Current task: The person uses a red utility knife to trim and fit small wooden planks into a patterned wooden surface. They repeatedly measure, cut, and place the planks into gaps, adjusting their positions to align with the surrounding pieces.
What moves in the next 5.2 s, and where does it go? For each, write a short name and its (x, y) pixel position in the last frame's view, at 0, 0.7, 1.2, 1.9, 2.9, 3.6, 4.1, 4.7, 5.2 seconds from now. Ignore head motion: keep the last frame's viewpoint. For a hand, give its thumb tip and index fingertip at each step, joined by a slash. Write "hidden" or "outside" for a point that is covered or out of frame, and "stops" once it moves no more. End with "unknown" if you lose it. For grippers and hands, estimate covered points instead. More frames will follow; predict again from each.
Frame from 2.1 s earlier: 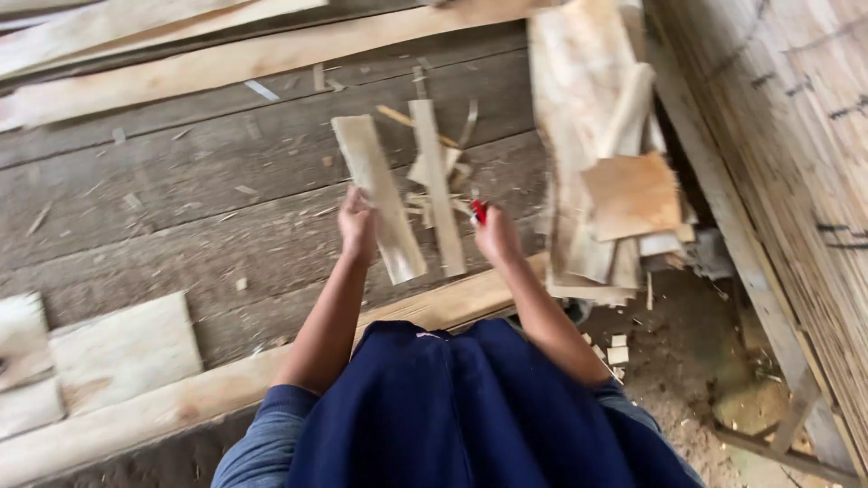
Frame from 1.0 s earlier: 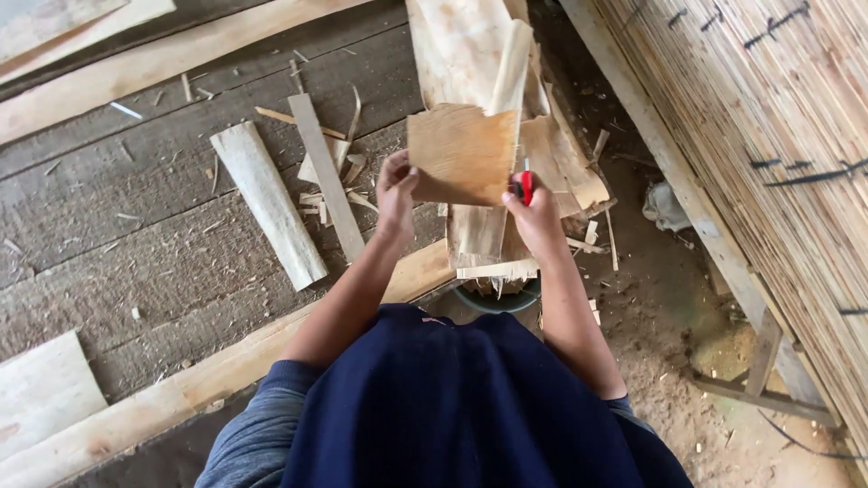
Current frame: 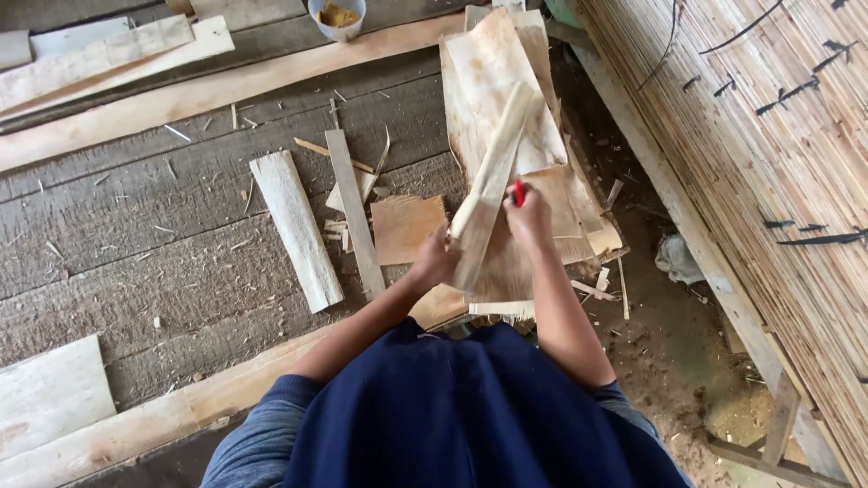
red utility knife: (518, 192) (568, 167) (469, 217) (399, 276) (461, 275) (619, 313) (625, 300) (615, 263) (549, 232)
curled pale veneer strip: (490, 183) (445, 165) (423, 171) stops
wide tan veneer sheet with orange mark: (496, 88) (511, 92) (354, 155) (295, 203) (412, 168) (603, 210) (611, 201) (591, 170) (552, 173)
veneer plank with dark knot and black corner: hidden hidden (523, 133) (523, 133) (523, 133) (523, 133) (526, 116) (459, 94) (475, 133)
left hand: (466, 257)/(456, 236) (442, 241)/(433, 230) (383, 155)/(387, 162) (284, 241)/(285, 235) (383, 212)/(376, 198) (506, 239)/(492, 225) (512, 222)/(511, 206) (433, 199)/(435, 179) (421, 231)/(424, 214)
right hand: (507, 198)/(508, 194) (559, 154)/(571, 156) (462, 202)/(454, 198) (379, 268)/(391, 258) (442, 264)/(452, 256) (608, 295)/(617, 293) (614, 279)/(624, 281) (598, 247)/(607, 243) (520, 215)/(525, 208)

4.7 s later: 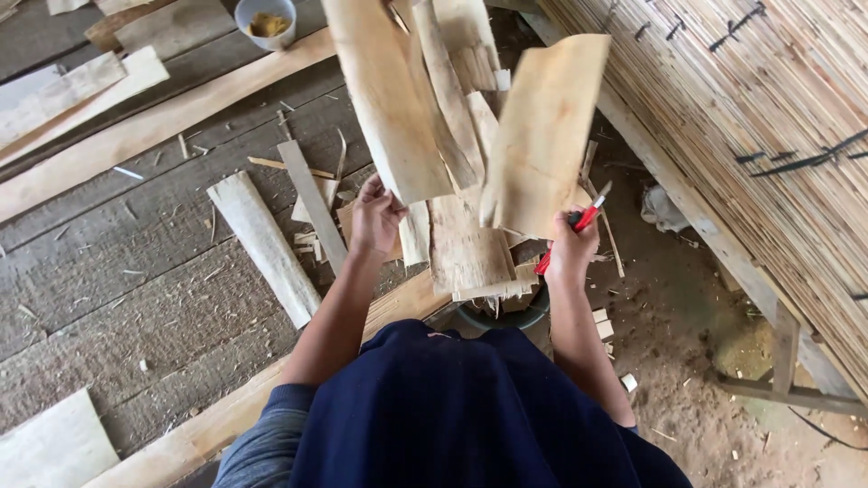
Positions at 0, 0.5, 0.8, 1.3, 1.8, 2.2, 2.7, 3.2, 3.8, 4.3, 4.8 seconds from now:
red utility knife: (578, 226) (500, 208) (436, 210) (299, 247) (280, 311) (293, 288) (290, 278) (350, 210) (337, 266) (345, 267) (332, 253)
narrow whitish veneer piece: (264, 248) (264, 248) (264, 248) (264, 248) (264, 248) (264, 248) (262, 258) (316, 184) (301, 185) stops
thin wooden straightedge strip: (317, 213) (317, 213) (317, 213) (317, 213) (317, 213) (317, 213) (317, 213) (317, 213) (317, 213) (312, 211) (307, 198)
wide tan veneer sheet with orange mark: (544, 137) (506, 148) stops
veneer plank with dark knot and black corner: (393, 84) (411, 122) (365, 131) (166, 275) (113, 305) (120, 293) (130, 276) (144, 266) (184, 275) (155, 278) (160, 277)
left hand: (389, 194)/(388, 174) (382, 229)/(382, 211) (333, 258)/(329, 234) (195, 308)/(193, 291) (178, 315)/(174, 311) (175, 300)/(174, 299) (186, 286)/(183, 283) (191, 283)/(190, 281) (222, 291)/(233, 288) (193, 293)/(202, 292) (207, 291)/(218, 287)
right hand: (559, 213)/(567, 208) (468, 197)/(474, 188) (405, 216)/(428, 220) (294, 259)/(298, 246) (287, 322)/(288, 313) (285, 300)/(297, 271) (285, 295)/(304, 264) (332, 221)/(348, 211) (335, 278)/(351, 254) (344, 277)/(351, 259) (336, 261)/(340, 247)

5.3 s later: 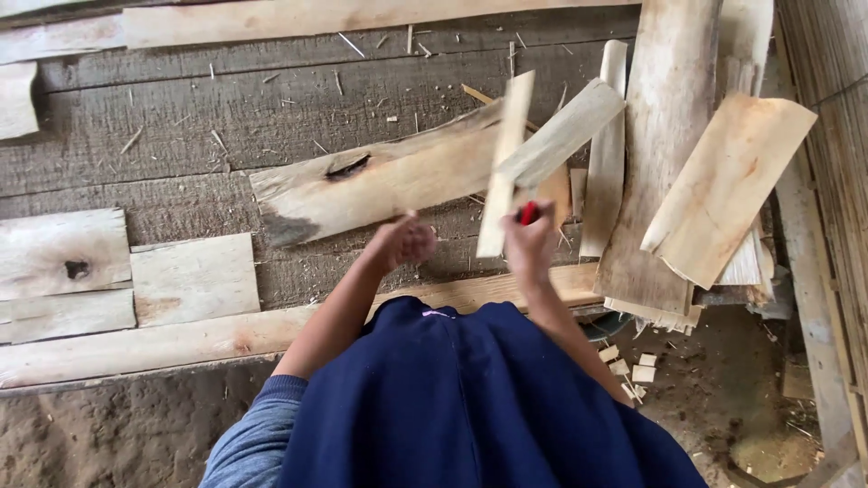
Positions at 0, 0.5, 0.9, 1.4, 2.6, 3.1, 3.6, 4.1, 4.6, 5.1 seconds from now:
red utility knife: (529, 213) (466, 200) (472, 186) (437, 220) (452, 189) (413, 165) (409, 165) (423, 216) (434, 236) (418, 221)
narrow whitish veneer piece: (560, 134) (539, 132) (547, 129) stops
thin wooden straightedge strip: (506, 164) (414, 166) (395, 167) (383, 173) (388, 176) (384, 167) (382, 165) (385, 168) (388, 177) (385, 175)
left hand: (417, 211)/(425, 228) (418, 216)/(408, 203) (405, 210)/(395, 197) (386, 208)/(389, 185) (405, 208)/(400, 172) (403, 209)/(398, 172) (404, 209)/(398, 173) (404, 209)/(398, 172) (401, 224)/(397, 175) (397, 228)/(396, 175)
right hand: (510, 216)/(527, 211) (453, 210)/(457, 172) (465, 192)/(467, 177) (424, 236)/(426, 207) (436, 182)/(445, 180) (398, 169)/(415, 164) (393, 169)/(410, 158) (408, 214)/(427, 200) (417, 239)/(434, 233) (402, 238)/(420, 211)

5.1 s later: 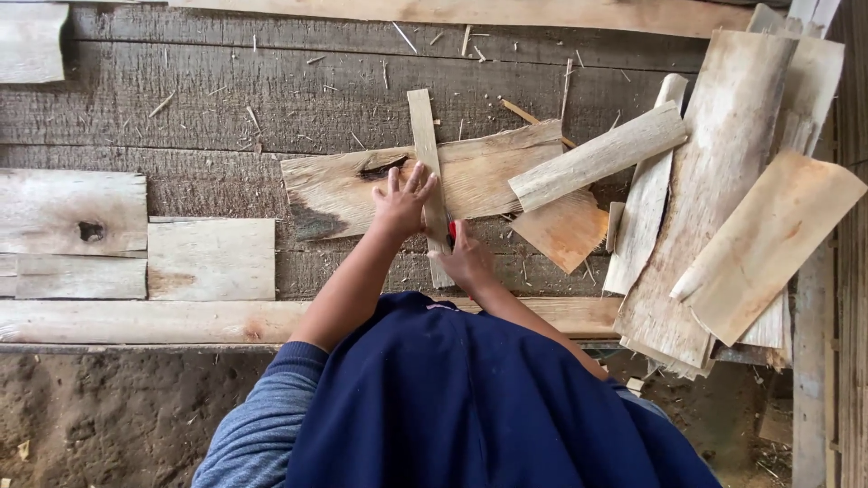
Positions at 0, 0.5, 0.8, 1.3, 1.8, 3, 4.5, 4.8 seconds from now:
red utility knife: (454, 236) (449, 236) (451, 238) (459, 234) (454, 182) (465, 232) (449, 183) (452, 183)
right hand: (436, 252)/(457, 225) (432, 254)/(450, 223) (434, 253)/(451, 222) (437, 232)/(453, 218) (435, 173)/(448, 167) (437, 209)/(449, 199) (432, 168)/(444, 163) (429, 166)/(443, 160)

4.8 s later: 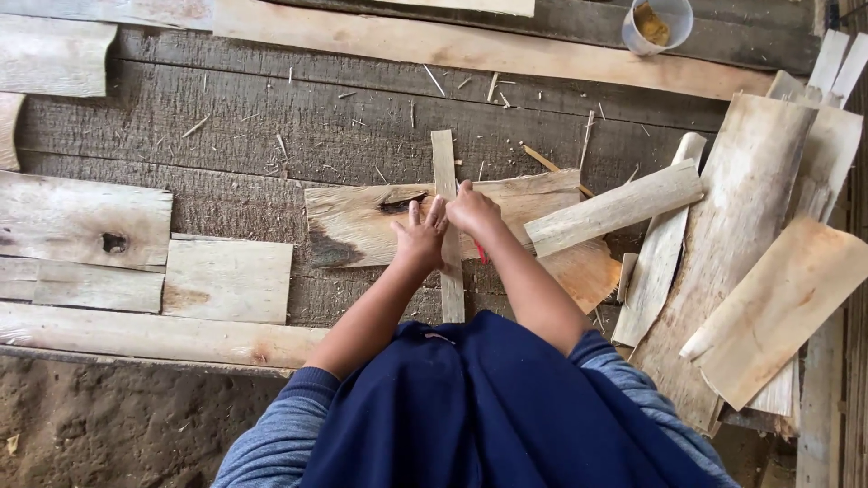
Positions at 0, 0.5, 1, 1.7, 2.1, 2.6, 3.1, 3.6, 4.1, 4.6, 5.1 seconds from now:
red utility knife: (469, 224) (476, 269) (487, 325) (536, 260) (561, 225) (600, 199) (607, 185) (610, 182) (479, 207) (462, 201) (471, 246)
narrow whitish veneer piece: (614, 209) (614, 209) (614, 209) (628, 198) stops
right hand: (448, 206)/(462, 200) (449, 243)/(465, 235) (460, 290)/(478, 281) (534, 262)/(542, 250) (557, 229)/(561, 222) (592, 207)/(597, 196) (596, 205)/(597, 191) (593, 194)/(611, 190) (461, 208)/(478, 205) (449, 210)/(467, 206) (457, 236)/(473, 231)

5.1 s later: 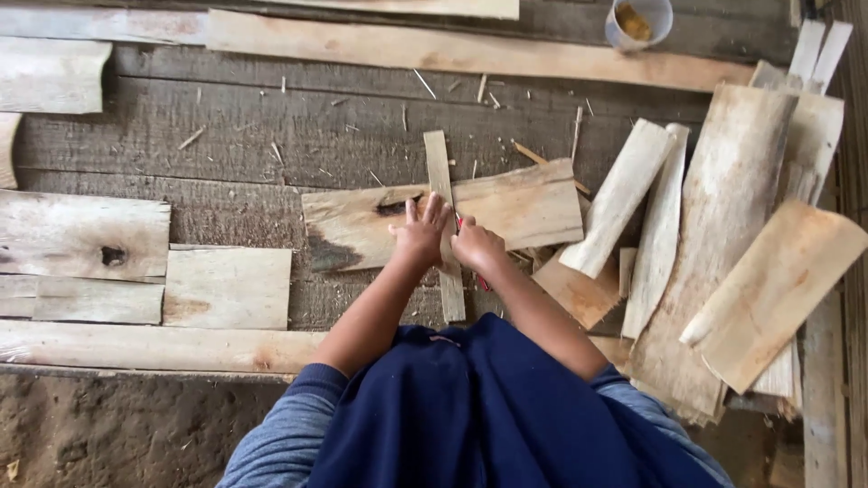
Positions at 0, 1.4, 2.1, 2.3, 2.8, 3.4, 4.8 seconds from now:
red utility knife: (467, 244) (469, 243) (488, 252) (461, 250) (461, 239) (471, 250) (283, 185)
thin wooden straightedge strip: (445, 226) (445, 227) (481, 213) stops
veneer plank with dark knot and black corner: (439, 218) (439, 220) (393, 231) (386, 228) (380, 228) (352, 234) (182, 161)
left hand: (441, 273)/(447, 211) (439, 275)/(441, 209) (409, 243)/(405, 212) (364, 235)/(343, 203) (324, 224)/(301, 204) (270, 219)/(268, 204) (185, 228)/(153, 196)
right hand: (451, 235)/(468, 229) (458, 243)/(471, 239) (477, 256)/(495, 254) (455, 253)/(465, 249) (450, 252)/(463, 242) (451, 242)/(459, 227) (257, 182)/(269, 167)

